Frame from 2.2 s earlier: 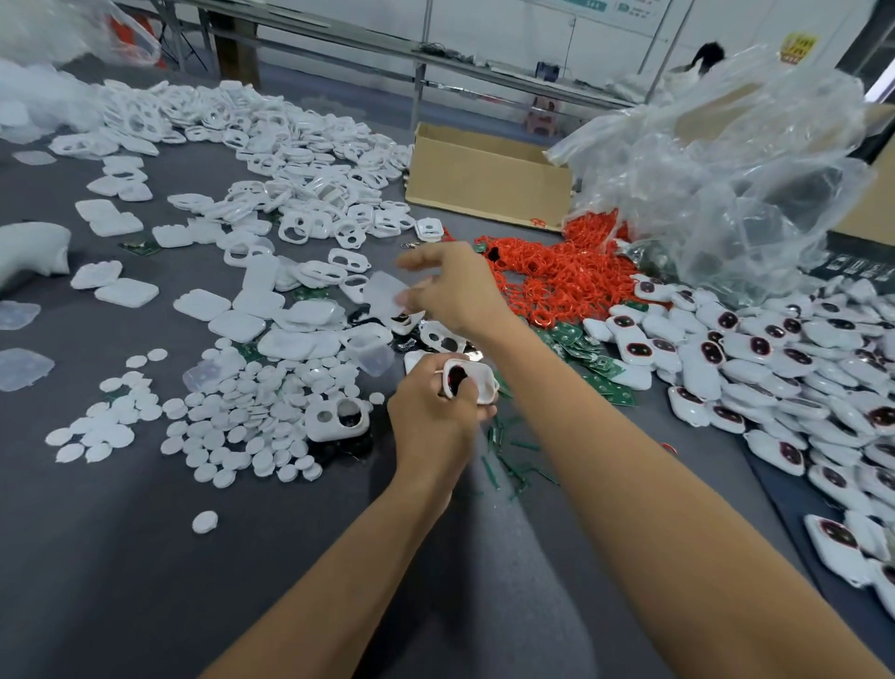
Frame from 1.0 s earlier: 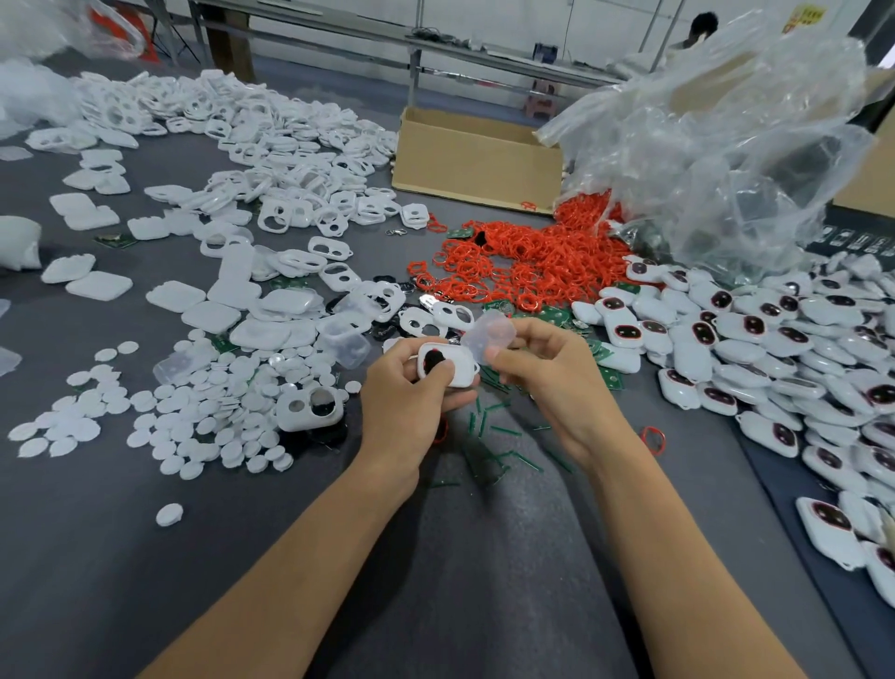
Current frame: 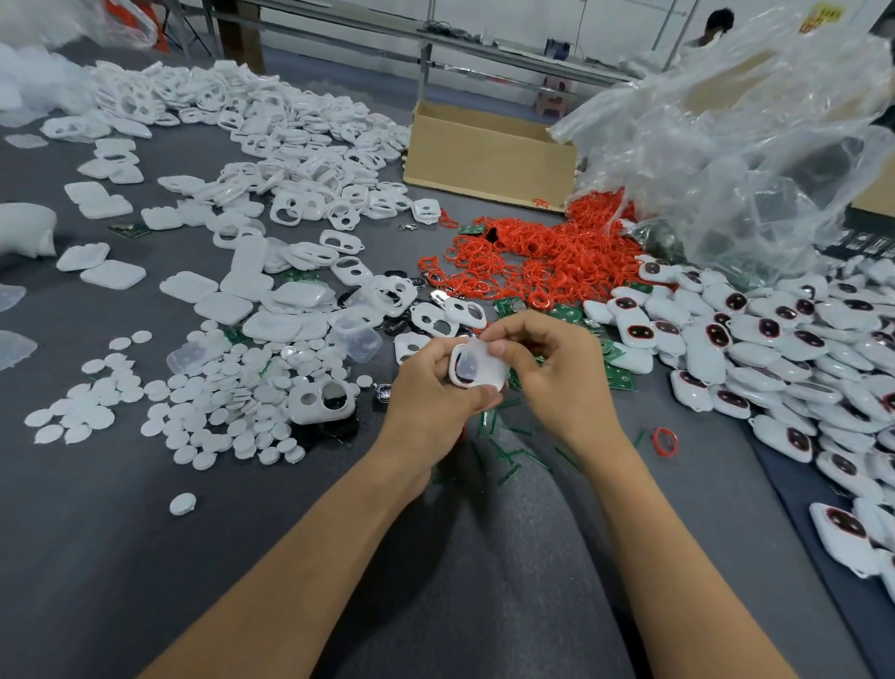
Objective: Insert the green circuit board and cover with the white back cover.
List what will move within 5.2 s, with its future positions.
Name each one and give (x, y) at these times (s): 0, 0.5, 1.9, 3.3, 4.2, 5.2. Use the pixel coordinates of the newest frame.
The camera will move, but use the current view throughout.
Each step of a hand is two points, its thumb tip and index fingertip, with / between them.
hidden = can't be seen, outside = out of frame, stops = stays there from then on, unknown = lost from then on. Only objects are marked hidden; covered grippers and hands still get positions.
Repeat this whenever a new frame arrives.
white plastic casing with black face: (477, 368) (473, 366) (461, 362) (457, 360) (462, 361) (464, 365)
transparent lid: (480, 364) (472, 363) (458, 361) (454, 359) hidden hidden
left hand: (499, 395)/(489, 351) (488, 381)/(486, 351) (453, 344)/(468, 347) (429, 323)/(462, 342) (425, 325)/(473, 338) (452, 348)/(484, 342)
right hand: (498, 347)/(483, 343) (491, 352)/(469, 338) (537, 360)/(549, 337) (508, 376)/(519, 377) (476, 365)/(479, 350) (472, 367)/(475, 349)

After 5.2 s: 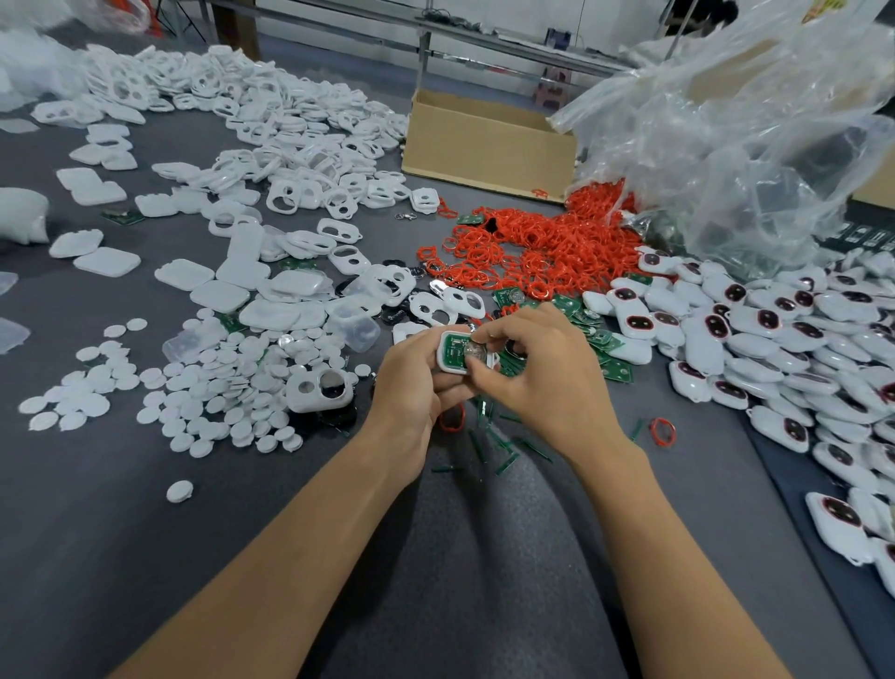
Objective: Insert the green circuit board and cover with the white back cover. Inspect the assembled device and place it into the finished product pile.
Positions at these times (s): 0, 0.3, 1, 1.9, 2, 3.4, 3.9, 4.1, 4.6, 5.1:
white back cover: hidden hidden hidden (504, 324) (500, 324) (481, 360) (483, 332) (474, 333) (465, 354) (465, 363)
left hand: (451, 337)/(483, 331) (459, 349)/(481, 335) (447, 352)/(469, 335) (447, 351)/(469, 334) (447, 352)/(469, 334) (441, 349)/(463, 335) (441, 346)/(459, 332) (456, 346)/(474, 332) (444, 337)/(474, 343) (444, 342)/(471, 342)
right hand: (471, 357)/(474, 338) (470, 356)/(473, 338) (607, 346)/(594, 324) (505, 345)/(491, 294) (505, 344)/(488, 296) (472, 381)/(477, 330) (483, 345)/(481, 313) (478, 346)/(475, 314) (463, 367)/(457, 332) (457, 380)/(455, 342)

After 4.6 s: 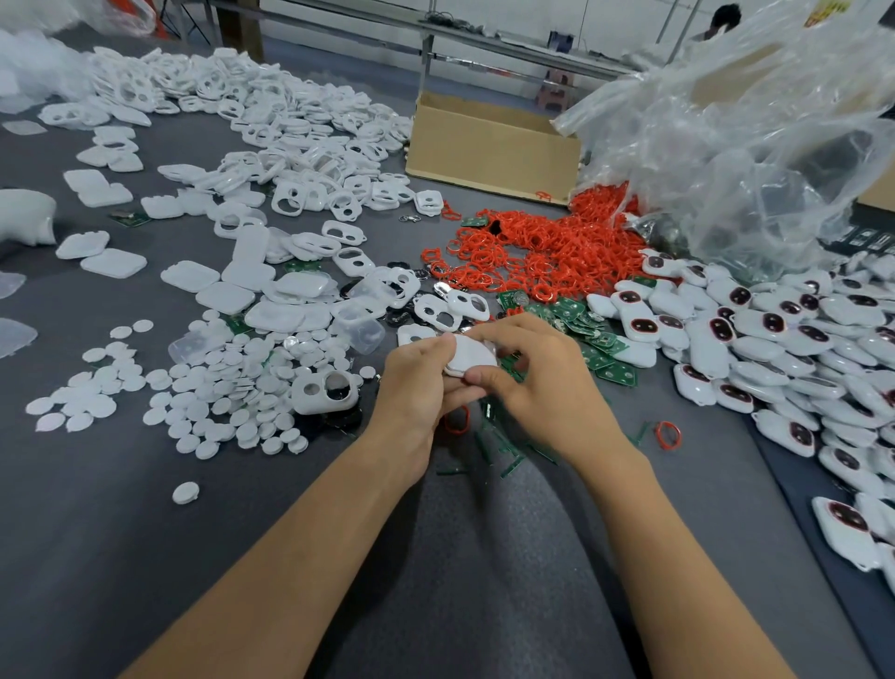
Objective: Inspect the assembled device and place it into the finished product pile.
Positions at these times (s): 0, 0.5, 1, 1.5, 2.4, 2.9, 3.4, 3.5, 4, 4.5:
white plastic casing with black face: (466, 364) (470, 369) (478, 360) (477, 344) (488, 345) (478, 336) (517, 309) (512, 312) (479, 336) (481, 350)
white back cover: (470, 356) (470, 365) (478, 357) (477, 341) hidden hidden (521, 312) (516, 316) hidden hidden
left hand: (449, 339)/(479, 345) (449, 344)/(476, 344) (460, 342)/(487, 338) (459, 326)/(472, 312) (477, 349)/(492, 312) (467, 340)/(483, 308) (402, 313)/(417, 300) (391, 306)/(406, 297) (428, 312)/(444, 308) (455, 339)/(465, 320)
right hand: (468, 369)/(462, 333) (462, 382)/(460, 344) (485, 351)/(470, 335) (466, 356)/(467, 315) (481, 363)/(464, 348) (466, 359)/(478, 317) (492, 320)/(523, 280) (490, 324)/(528, 277) (452, 347)/(476, 304) (477, 372)/(465, 328)

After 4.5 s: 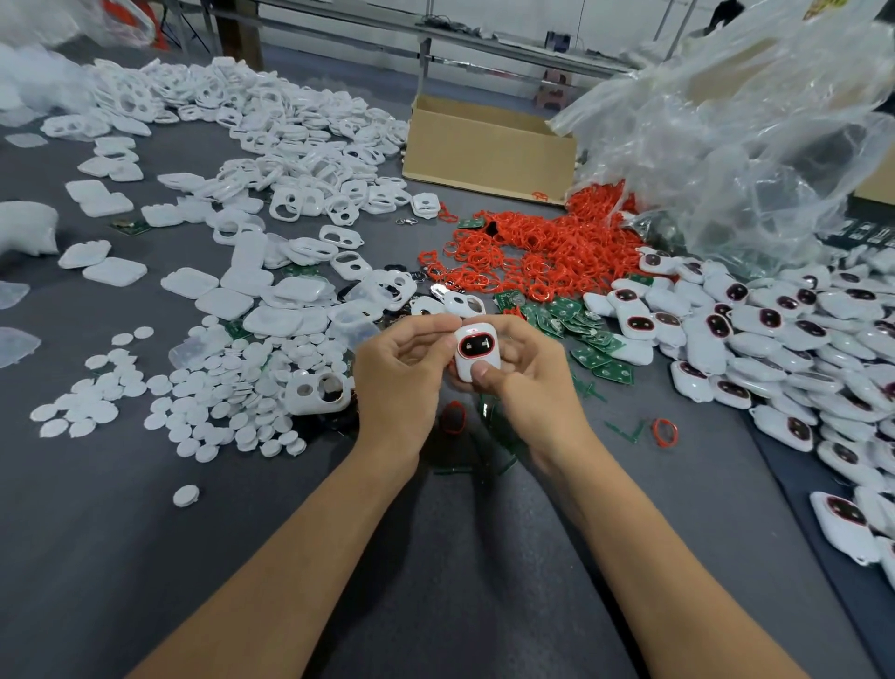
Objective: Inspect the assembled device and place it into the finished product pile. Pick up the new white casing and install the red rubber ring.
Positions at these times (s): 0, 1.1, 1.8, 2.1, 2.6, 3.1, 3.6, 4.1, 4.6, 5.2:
white plastic casing with black face: (477, 351) (472, 329) (475, 325) (476, 330) (481, 338) (557, 308) hidden hidden hidden hidden
white plastic casing with two holes: hidden hidden hidden hidden hidden (465, 303) (465, 303) (482, 297) (449, 336) (436, 320)
left hand: (451, 340)/(460, 322) (374, 305)/(407, 304) (423, 321)/(454, 312) (444, 334)/(460, 310) (448, 333)/(466, 313) (443, 323)/(461, 315) (422, 321)/(437, 312) (416, 321)/(428, 318) (464, 326)/(470, 315) (443, 308)/(456, 309)
right hand: (474, 373)/(461, 330) (452, 343)/(465, 308) (480, 342)/(493, 310) (479, 345)/(474, 313) (482, 352)/(474, 324) (557, 318)/(547, 308) (524, 311)/(512, 268) (485, 302)/(469, 291) (474, 360)/(432, 318) (460, 358)/(458, 357)

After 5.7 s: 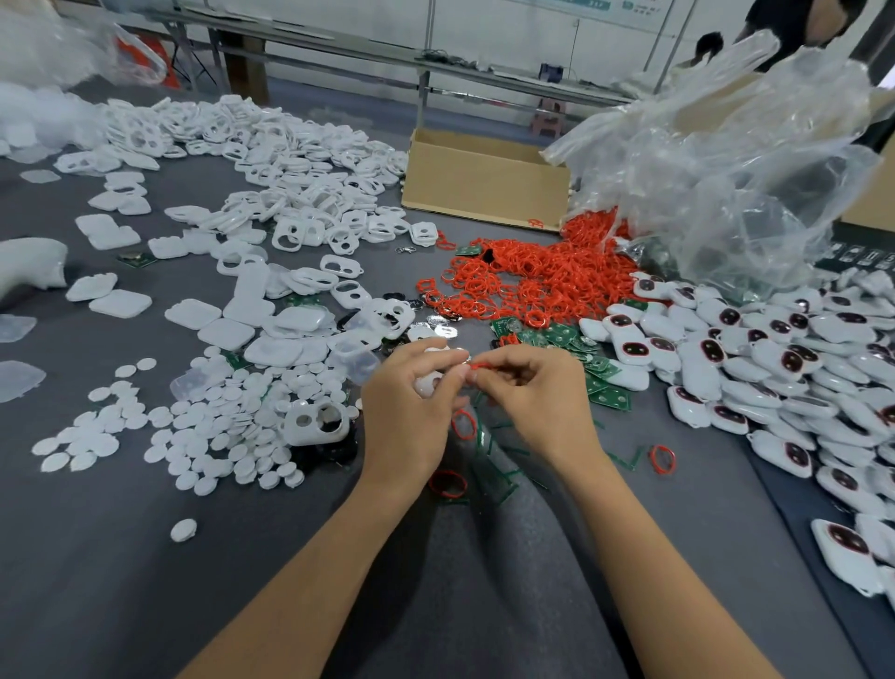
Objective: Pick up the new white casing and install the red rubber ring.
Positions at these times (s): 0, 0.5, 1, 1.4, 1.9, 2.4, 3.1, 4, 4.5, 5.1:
white plastic casing with two holes: (436, 375) (434, 375) (431, 376) (436, 380) (430, 376) (452, 371) (455, 379) (455, 390) (462, 379) (472, 378)
red rubber ring: (473, 367) (468, 367) (466, 364) (465, 365) (457, 372) (478, 344) (463, 359) (458, 373) (466, 365) (476, 361)
left hand: (460, 366)/(470, 351) (458, 364)/(469, 362) (461, 367)/(464, 358) (460, 364)/(467, 360) (442, 365)/(454, 362) (457, 364)/(461, 349) (454, 360)/(481, 362) (449, 363)/(476, 370) (457, 354)/(482, 359) (467, 362)/(491, 356)
right hand: (467, 374)/(464, 367) (472, 373)/(471, 367) (475, 366)/(471, 362) (475, 374)/(469, 353) (466, 371)/(463, 375) (482, 358)/(477, 327) (475, 366)/(467, 343) (469, 378)/(460, 353) (469, 371)/(469, 333) (474, 366)/(464, 353)

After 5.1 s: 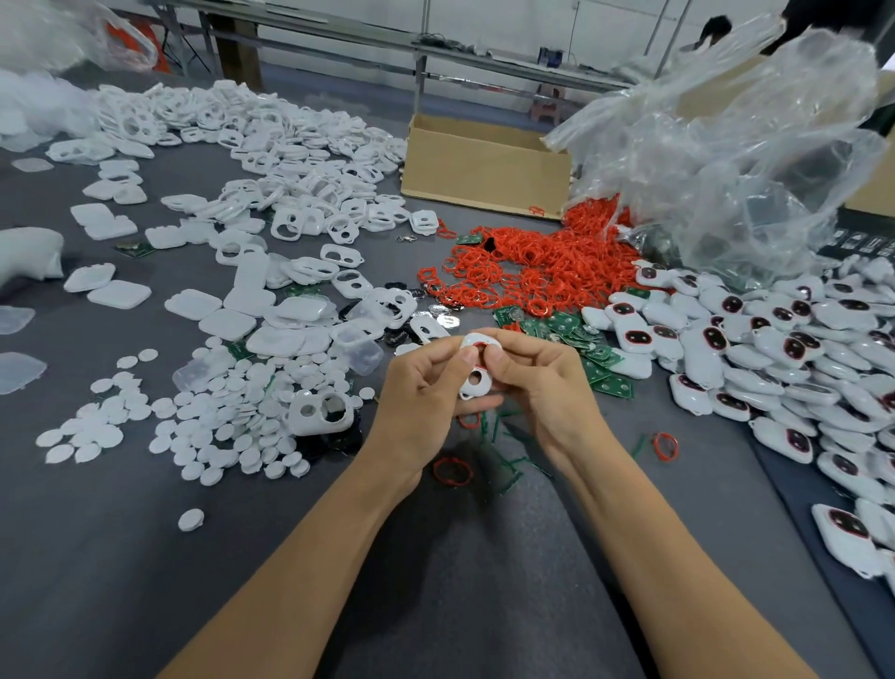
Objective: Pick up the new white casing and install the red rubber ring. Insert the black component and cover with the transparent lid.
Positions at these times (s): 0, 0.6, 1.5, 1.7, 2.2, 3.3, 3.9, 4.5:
white plastic casing with two holes: (477, 365) (462, 363) (469, 370) (469, 369) (446, 358) (443, 381) (461, 366) (476, 377)
red rubber ring: (480, 349) (462, 349) (469, 356) (475, 354) (442, 347) hidden hidden hidden
black oval component: hidden hidden hidden hidden hidden (436, 347) (463, 358) (475, 360)
left hand: (471, 350)/(495, 344) (453, 341)/(481, 348) (462, 356)/(484, 352) (473, 361)/(476, 340) (433, 361)/(453, 345) (446, 375)/(458, 384) (450, 372)/(471, 350) (479, 375)/(498, 360)
right hand: (478, 354)/(467, 341) (468, 353)/(455, 336) (477, 355)/(466, 342) (484, 350)/(479, 345) (483, 326)/(465, 323) (463, 337)/(457, 343) (487, 356)/(491, 361) (493, 357)/(485, 357)

